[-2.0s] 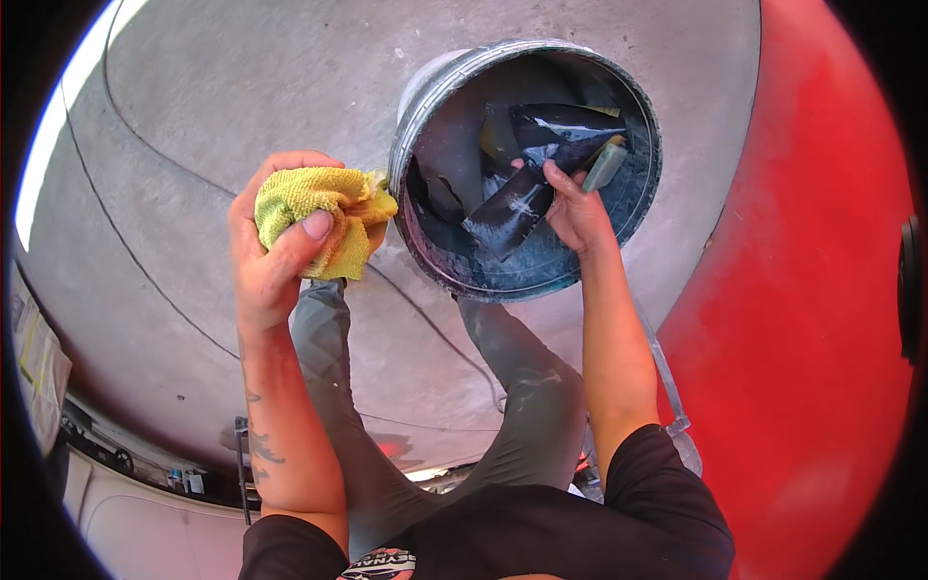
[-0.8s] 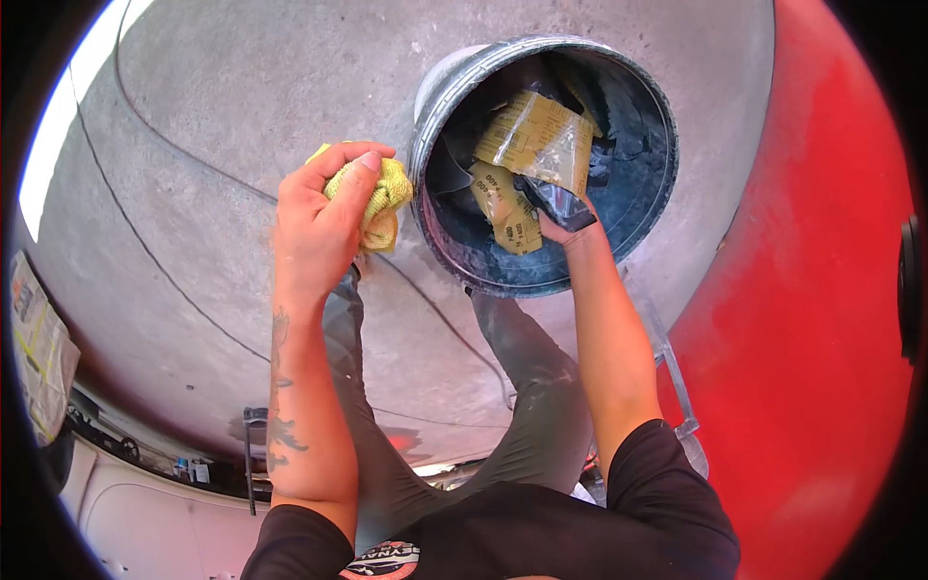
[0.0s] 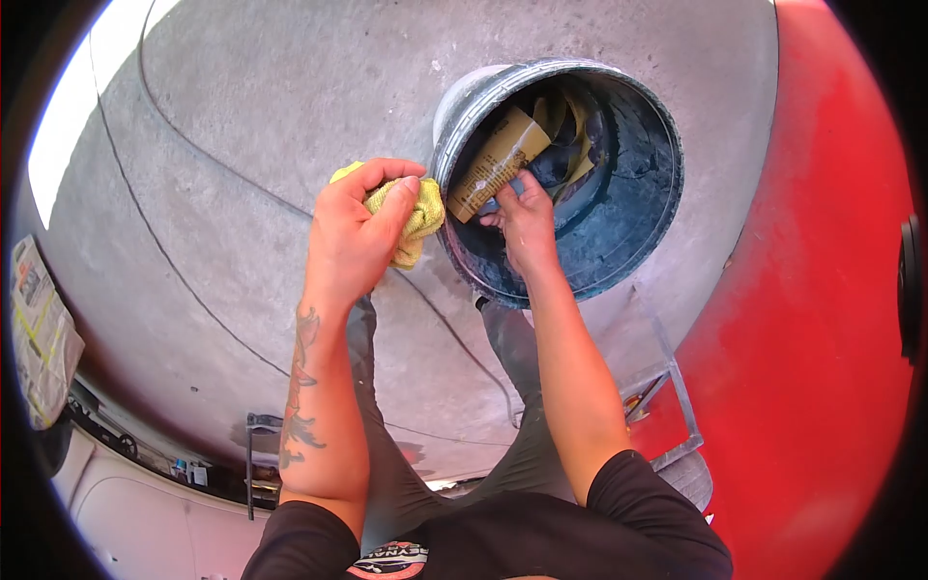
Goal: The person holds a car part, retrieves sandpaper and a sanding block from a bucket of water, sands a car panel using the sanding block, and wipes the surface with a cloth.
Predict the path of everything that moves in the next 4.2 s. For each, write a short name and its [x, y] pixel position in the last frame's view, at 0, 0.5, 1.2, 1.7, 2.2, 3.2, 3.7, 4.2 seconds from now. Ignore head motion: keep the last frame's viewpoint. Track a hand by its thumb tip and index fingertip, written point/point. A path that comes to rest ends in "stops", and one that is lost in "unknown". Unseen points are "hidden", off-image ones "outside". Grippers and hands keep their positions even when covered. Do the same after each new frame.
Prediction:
yellow cloth: [402, 210] [406, 210] [501, 43] [633, 52] [609, 75] [631, 160] [601, 148] [585, 65]
small P400 sandpaper sheet: hidden hidden hidden hidden [563, 133] [687, 183] [663, 202] [699, 37]
bunch of black and tan sandpaper sheets: [497, 162] [506, 139] [506, 139] hidden hidden hidden hidden hidden
gray sandpaper piece: hidden [543, 220] [486, 156] hidden hidden hidden hidden hidden
left hand: [410, 179]/[416, 179] [416, 179]/[421, 183] outside/[512, 3] [687, 29]/[668, 29] [660, 61]/[678, 38] [680, 160]/[679, 146] [647, 133]/[667, 141] [647, 36]/[636, 31]
right hand: [497, 180]/[495, 167] [570, 226]/[558, 219] [495, 185]/[504, 181] [505, 109]/[524, 117] [569, 162]/[576, 148] [676, 224]/[690, 173] [696, 221]/[692, 209] [677, 140]/[683, 122]

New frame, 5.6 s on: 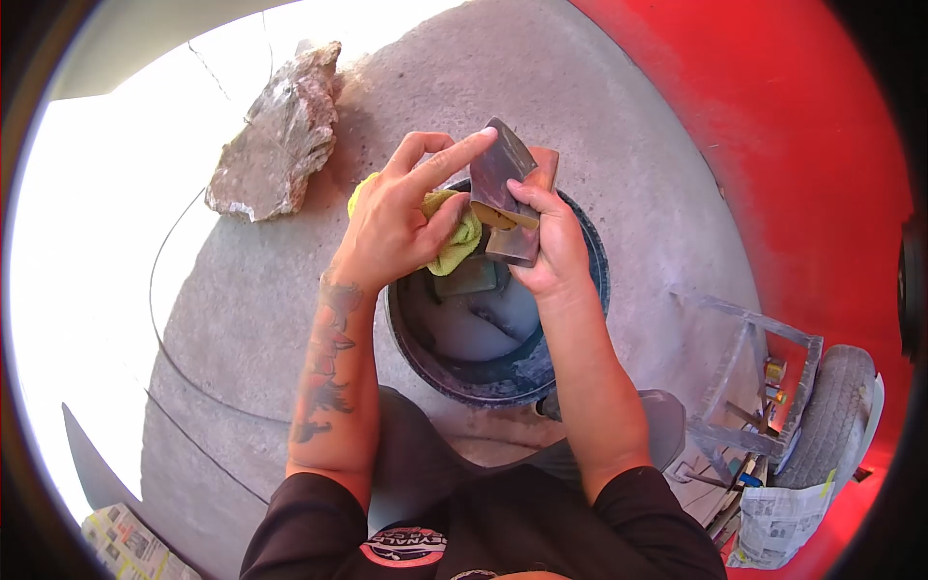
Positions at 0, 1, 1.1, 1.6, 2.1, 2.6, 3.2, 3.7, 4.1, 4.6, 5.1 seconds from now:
yellow cloth: [447, 232] [421, 240] [428, 231] [434, 239] [445, 247] [453, 252] [449, 250] [470, 251] [475, 291] [521, 285] [534, 283]
wooden sanding block: [525, 210] [528, 188] [531, 186] [493, 186] [475, 148] [476, 142] [465, 152] [527, 139] [505, 211] hidden hidden
small P400 sandpaper sheet: [502, 174] [459, 177] [473, 172] [452, 151] [452, 147] [467, 136] [466, 148] [525, 135] [502, 210] hidden hidden
left hand: [446, 197]/[481, 146] [429, 158]/[443, 161] [433, 158]/[434, 150] [435, 162]/[444, 141] [445, 182]/[441, 119] [481, 194]/[443, 107] [478, 202]/[436, 102] [507, 214]/[490, 184] [398, 195]/[465, 113] [459, 291]/[447, 261] [548, 261]/[522, 268]
right hand: [517, 179]/[511, 161] [507, 179]/[538, 118] [495, 188]/[538, 115] [475, 205]/[495, 115] [474, 172]/[492, 105] [483, 163]/[489, 103] [474, 165]/[476, 102] [539, 127]/[556, 91] [510, 223]/[501, 196] [480, 268]/[488, 262] [528, 273]/[508, 273]

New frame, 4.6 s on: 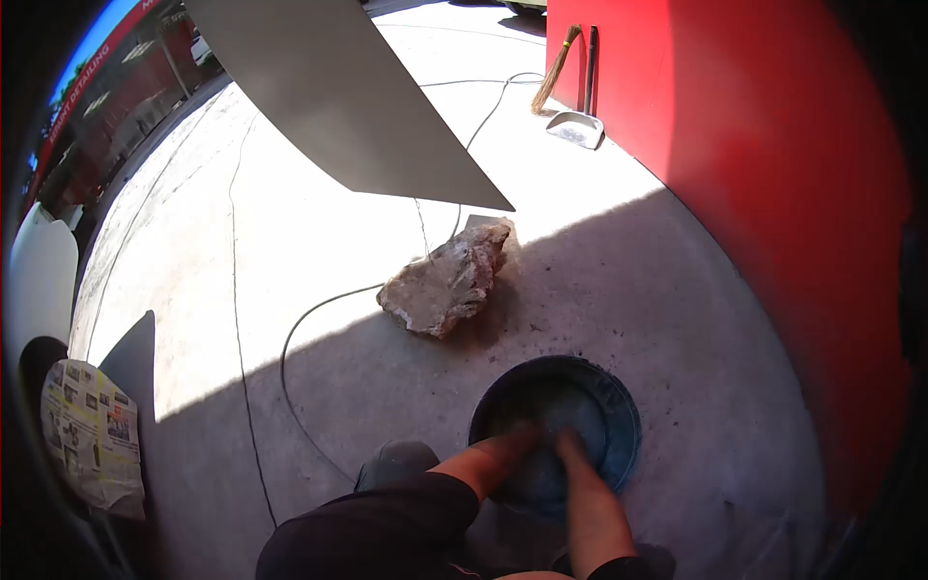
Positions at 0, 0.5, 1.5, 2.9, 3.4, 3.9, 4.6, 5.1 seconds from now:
yellow cloth: [547, 404] [570, 427] [725, 426] [63, 213] hidden hidden hidden hidden
wooden sanding block: hidden hidden [690, 368] [313, 256] hidden hidden [99, 86] hidden
left hand: [529, 439]/[531, 416] [582, 413]/[567, 417] [778, 375]/[719, 387] [63, 198]/[71, 199] unknown
right hand: [555, 433]/[563, 432] [579, 433]/[567, 431] [679, 364]/[677, 359] [282, 259]/[338, 246] [200, 314]/[241, 339] [163, 366]/[186, 381] [111, 64]/[103, 57] unknown

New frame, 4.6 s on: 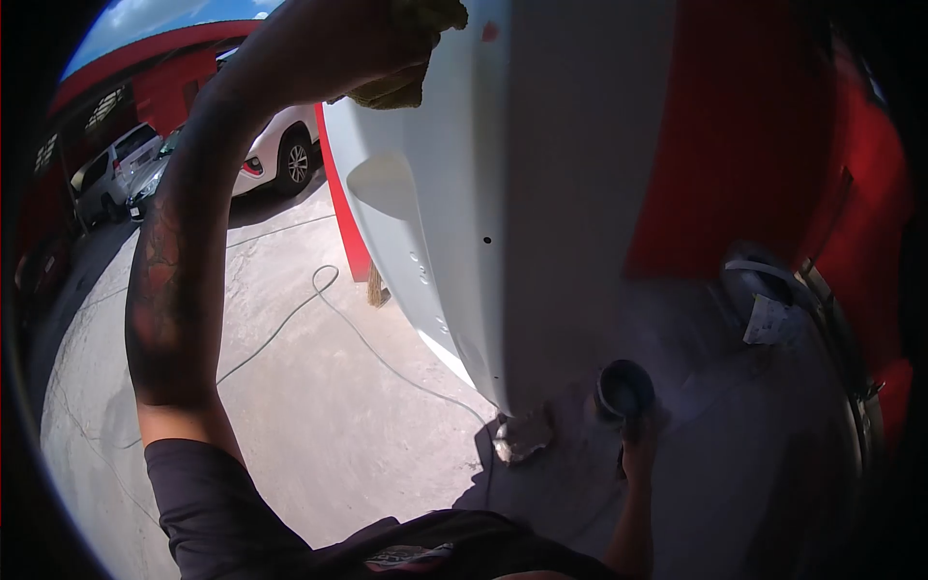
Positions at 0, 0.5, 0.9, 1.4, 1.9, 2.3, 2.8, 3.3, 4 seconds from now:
yellow cloth: [399, 65] [381, 35] [390, 23] [397, 9] [388, 21] [379, 33] [386, 34] [389, 31] [376, 39]
wooden sanding block: [628, 442] [522, 51] [521, 32] outside [538, 29] outside [513, 20] [512, 39] outside
small P400 sandpaper sheet: hidden [519, 51] [518, 33] outside [535, 29] outside [510, 21] [509, 39] outside
left hand: [423, 45]/[432, 10] [418, 16]/outside [444, 4]/outside outside [442, 6]/outside [429, 17]/outside [436, 19]/outside [438, 17]/outside [413, 16]/outside
right hand: [623, 429]/[642, 412] [533, 100]/[512, 38] [535, 70]/[511, 26] outside [549, 57]/[526, 10] [528, 20]/outside [534, 38]/[519, 9] [529, 73]/[515, 38] [521, 16]/outside

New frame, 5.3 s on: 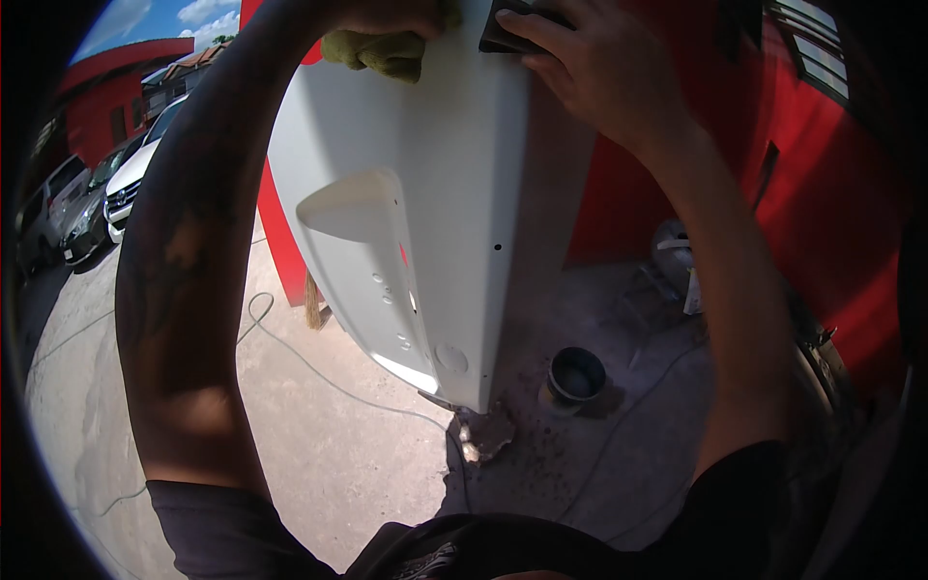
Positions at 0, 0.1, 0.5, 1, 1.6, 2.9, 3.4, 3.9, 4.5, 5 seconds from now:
wooden sanding block: [519, 29] [514, 67] [526, 6] [528, 42] [528, 90] [524, 30] [525, 89] [535, 39] [528, 45] [534, 119]
small P400 sandpaper sheet: [516, 29] [511, 67] [523, 5] [526, 42] [525, 90] [521, 29] [522, 89] [532, 38] [526, 45] [531, 118]
right hand: [537, 57]/[520, 23] [534, 100]/[493, 63] [543, 19]/outside [531, 77]/[518, 29] [528, 120]/[525, 82] [534, 42]/[529, 3] [531, 120]/[526, 83] [542, 51]/[542, 16] [544, 77]/[530, 37] [537, 155]/[525, 111]

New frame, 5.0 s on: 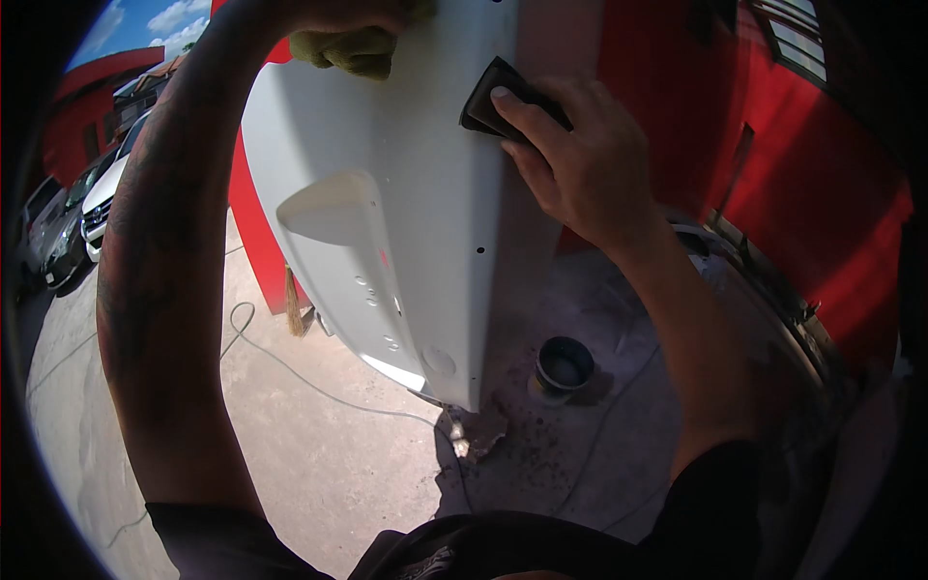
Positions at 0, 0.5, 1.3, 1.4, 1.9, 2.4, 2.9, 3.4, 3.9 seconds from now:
yellow cloth: [347, 48] [353, 43] [356, 40] [355, 39] [362, 31] outside [508, 79] [429, 101] [431, 107]
wooden sanding block: [509, 104] [506, 16] [485, 68] [485, 37] [571, 180] [614, 287] [579, 350] [589, 399] [588, 409]
small P400 sandpaper sheet: [506, 104] [503, 16] [482, 68] [482, 38] [567, 179] [611, 284] [579, 350] [589, 399] [588, 409]
left hand: [396, 29]/outside [407, 27]/outside [413, 27]/outside [411, 27]/outside [421, 19]/outside outside [478, 90]/[529, 54] [398, 119]/[480, 20] [395, 123]/[480, 34]
right hand: [514, 142]/[500, 97] [521, 31]/outside [496, 93]/[470, 49] [502, 72]/[474, 27] outside [611, 314]/[619, 277] [578, 376]/[586, 349] [584, 412]/[593, 389] [583, 424]/[592, 399]

